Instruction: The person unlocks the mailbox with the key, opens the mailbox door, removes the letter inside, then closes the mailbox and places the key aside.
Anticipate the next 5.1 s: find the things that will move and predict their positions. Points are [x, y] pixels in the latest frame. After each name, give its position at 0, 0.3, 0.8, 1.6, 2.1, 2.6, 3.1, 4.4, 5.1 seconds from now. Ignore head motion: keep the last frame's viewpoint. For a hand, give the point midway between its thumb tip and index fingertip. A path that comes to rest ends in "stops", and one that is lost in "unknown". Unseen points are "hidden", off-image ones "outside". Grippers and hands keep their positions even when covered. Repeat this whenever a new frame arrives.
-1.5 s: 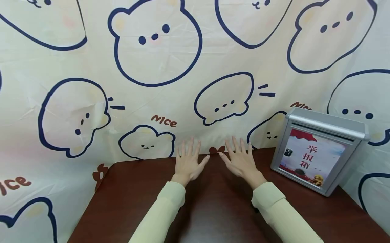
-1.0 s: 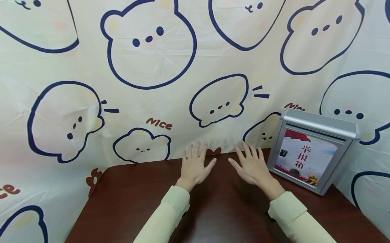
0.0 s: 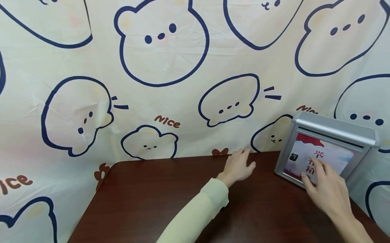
silver mailbox with hinged door: [325, 154] [325, 154] [325, 154] [322, 156] [326, 158] [327, 156] [313, 153] [252, 143] [224, 141]
small keys with black head: [294, 157] [294, 157] [294, 157] [294, 158] [294, 160] [293, 158] [281, 157] [231, 154] [206, 154]
left hand: [250, 155] [264, 150] [278, 144] [286, 147] [285, 148] [285, 146] [273, 144] [221, 143] [196, 145]
right hand: [303, 167] [332, 171] [356, 174] [347, 176] [348, 179] [345, 177] [332, 169] [269, 152] [241, 149]

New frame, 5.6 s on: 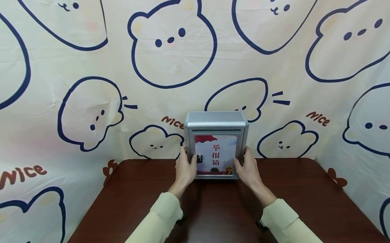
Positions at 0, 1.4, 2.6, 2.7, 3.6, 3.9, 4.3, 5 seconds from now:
left hand: [189, 149] [183, 153] [180, 153] [179, 153] [176, 123] [181, 119] [185, 118] [185, 119]
right hand: [234, 152] [227, 152] [231, 158] [231, 160] [201, 169] [194, 164] [190, 163] [190, 164]

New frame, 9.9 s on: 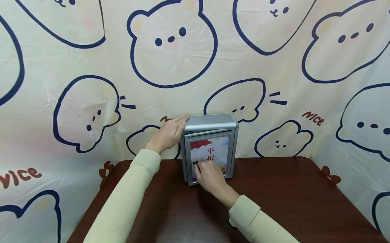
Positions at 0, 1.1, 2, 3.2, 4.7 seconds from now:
small keys with black head: [196, 163] [198, 167] [200, 170] [205, 175] [212, 180]
right hand: [193, 171] [196, 176] [198, 180] [202, 182] [209, 185]

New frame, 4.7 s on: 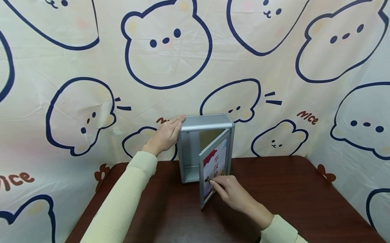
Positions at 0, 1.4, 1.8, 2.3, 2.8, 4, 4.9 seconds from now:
small keys with black head: [209, 180] [221, 185] [224, 186] [229, 188] [233, 188] [242, 187] [244, 186]
right hand: [206, 186] [218, 190] [221, 189] [225, 189] [229, 189] [237, 186] [241, 181]

